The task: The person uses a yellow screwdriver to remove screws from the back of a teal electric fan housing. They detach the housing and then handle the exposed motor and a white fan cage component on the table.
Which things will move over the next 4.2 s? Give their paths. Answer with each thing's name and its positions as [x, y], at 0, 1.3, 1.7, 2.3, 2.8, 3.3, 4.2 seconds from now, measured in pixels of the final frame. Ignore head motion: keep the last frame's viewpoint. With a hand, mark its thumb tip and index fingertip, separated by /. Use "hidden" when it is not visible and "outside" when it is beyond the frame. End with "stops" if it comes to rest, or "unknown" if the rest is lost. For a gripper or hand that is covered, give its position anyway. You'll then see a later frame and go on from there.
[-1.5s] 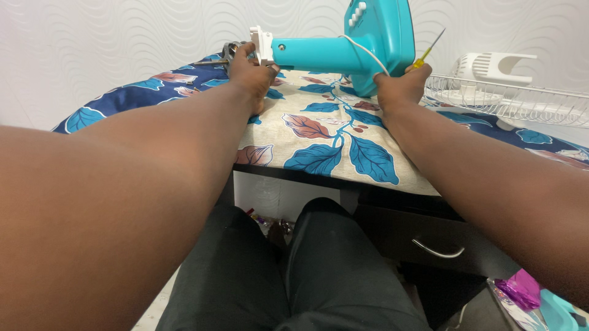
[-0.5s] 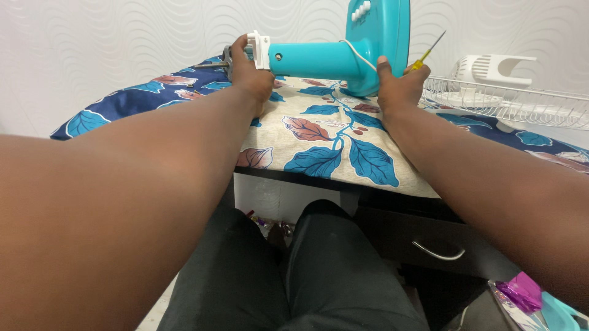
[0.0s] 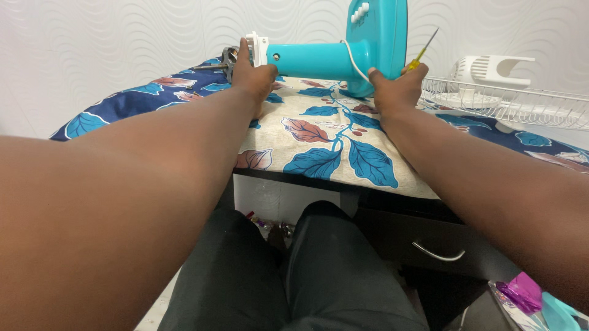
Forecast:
teal fan base with neck: [359, 53] [361, 54] [360, 57] [372, 59] [371, 53] stops
yellow screwdriver: [418, 58] [396, 50] [367, 55] [313, 54] [312, 60] stops
grey metal fan motor: [228, 62] [242, 64] stops
left hand: [273, 76]/[243, 41] [287, 93]/[278, 85] [292, 93]/[284, 88] [290, 93]/[296, 80] [278, 79]/[272, 75] [230, 70]/[217, 65] [230, 61]/[222, 73]
right hand: [372, 71]/[408, 67] [376, 58]/[396, 56] [351, 63]/[366, 61] [297, 78]/[314, 72] [298, 80]/[315, 75] [301, 81]/[316, 80] [302, 82]/[315, 81]

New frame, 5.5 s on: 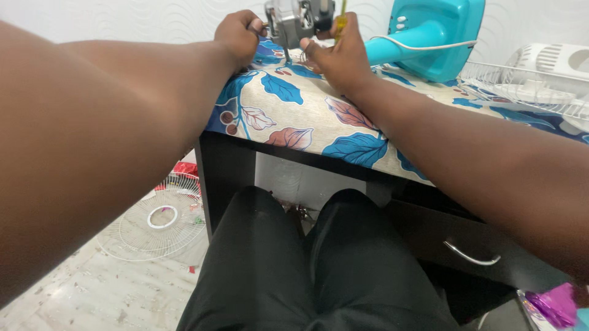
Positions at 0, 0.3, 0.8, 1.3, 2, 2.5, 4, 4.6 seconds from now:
yellow screwdriver: [341, 22] [353, 26] [352, 26] [352, 28] [346, 28] [346, 25] [348, 26] [374, 30]
grey metal fan motor: [294, 20] [294, 29] [298, 30] [297, 27] [294, 26] [290, 31] [290, 41] [292, 42]
left hand: [261, 20]/[263, 30] [261, 27]/[262, 34] [263, 27]/[263, 31] [259, 15]/[261, 15] [258, 14]/[258, 18] [251, 23]/[257, 21] [262, 7]/[246, 18] [276, 25]/[257, 21]
right hand: [305, 42]/[331, 26] [319, 41]/[341, 29] [320, 44]/[342, 35] [322, 44]/[343, 36] [320, 49]/[336, 37] [323, 49]/[339, 39] [322, 40]/[344, 46] [350, 44]/[360, 49]

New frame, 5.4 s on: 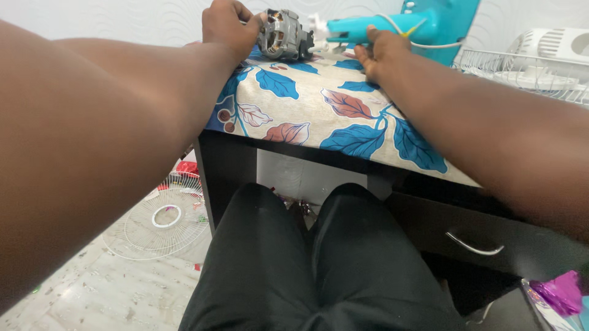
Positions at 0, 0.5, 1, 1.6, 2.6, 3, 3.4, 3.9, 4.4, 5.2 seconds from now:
teal fan base with neck: [414, 26] [392, 20] stops
yellow screwdriver: [408, 33] [366, 34] [355, 29] [352, 37] [348, 36] [354, 34] stops
grey metal fan motor: [283, 35] [286, 31] [297, 32] [313, 42] [305, 41] stops
left hand: [263, 16]/[246, 24] [275, 24]/[268, 23] [290, 32]/[281, 18] [316, 46]/[315, 39] [205, 55]/[200, 61] [221, 56]/[197, 45] [213, 38]/[217, 39] [225, 52]/[242, 53] [231, 63]/[232, 53] [224, 68]/[216, 61]
right hand: [372, 29]/[375, 35] [366, 12]/[360, 20] [339, 45]/[345, 40] [324, 33]/[325, 42] [329, 49]/[331, 45] [333, 48]/[338, 45] stops

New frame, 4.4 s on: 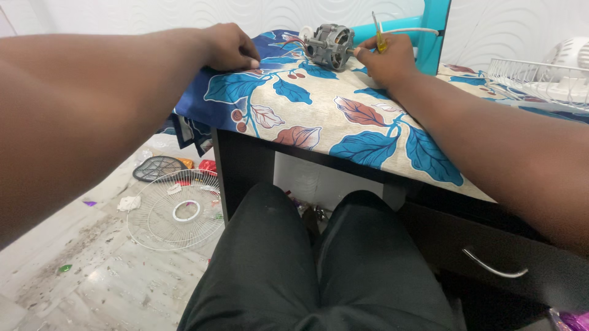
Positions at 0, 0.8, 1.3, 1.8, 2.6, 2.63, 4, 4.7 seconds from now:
yellow screwdriver: [380, 39] [379, 39] [382, 37] [380, 33] [403, 56] [394, 57] [375, 96] [375, 96]
grey metal fan motor: [329, 47] [329, 48] [331, 44] [337, 35] [330, 40] stops
left hand: [255, 65]/[256, 56] [247, 71]/[240, 63] [300, 42]/[295, 44] [348, 72]/[340, 74] [342, 83]/[337, 73] [343, 83]/[337, 74] [433, 38]/[423, 40] [547, 39]/[532, 42]
right hand: [356, 52]/[361, 51] [355, 53]/[359, 52] [357, 50]/[362, 50] [362, 43]/[365, 51] [381, 64]/[395, 55] [380, 67]/[394, 54] [456, 45]/[450, 38] outside

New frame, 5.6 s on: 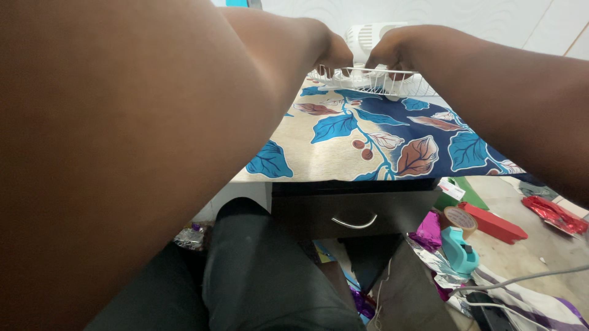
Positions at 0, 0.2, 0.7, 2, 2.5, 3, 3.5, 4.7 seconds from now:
grey metal fan motor: hidden hidden hidden [153, 70] [137, 56] [136, 57] [143, 64] [143, 66]
white round slotted motor cover: [361, 80] [360, 80] [362, 34] [183, 64] [182, 73] [178, 70] [168, 63] [174, 79]
left hand: [348, 68]/[349, 72] [346, 71]/[343, 73] [353, 44]/[350, 39] [128, 53]/[129, 47] [128, 67]/[93, 53] [125, 55]/[93, 61] [125, 46]/[108, 57] [94, 27]/[109, 48]
right hand: [366, 71]/[387, 69] [368, 69]/[382, 70] [377, 24]/[384, 36] [206, 72]/[213, 58] [208, 74]/[211, 63] [207, 75]/[208, 62] [199, 77]/[198, 56] [202, 83]/[206, 53]

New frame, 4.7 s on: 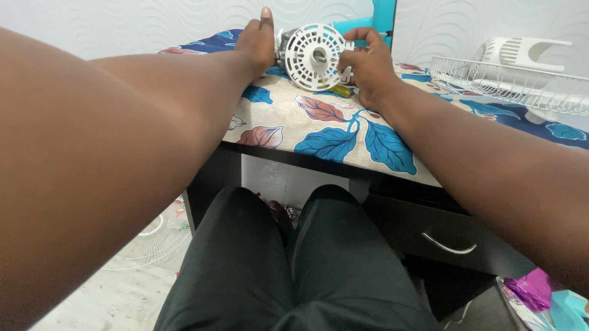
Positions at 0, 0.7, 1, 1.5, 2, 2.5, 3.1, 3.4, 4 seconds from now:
white round slotted motor cover: [316, 58] [307, 39] [304, 41] [304, 39] [306, 36] [306, 43] [310, 51] stops
left hand: [265, 9]/[264, 29] [271, 4]/[277, 30] [272, 4]/[285, 42] [278, 4]/[277, 50] [290, 19]/[274, 32] [291, 18]/[280, 36] [300, 23]/[284, 38] [313, 38]/[280, 35] [309, 38]/[273, 65]
right hand: [340, 63]/[349, 38] [339, 52]/[350, 51] [328, 66]/[332, 32] [323, 55]/[331, 45] [314, 63]/[321, 77] [305, 75]/[327, 11] [323, 57]/[338, 35] [335, 51]/[345, 42] [335, 44]/[342, 39]

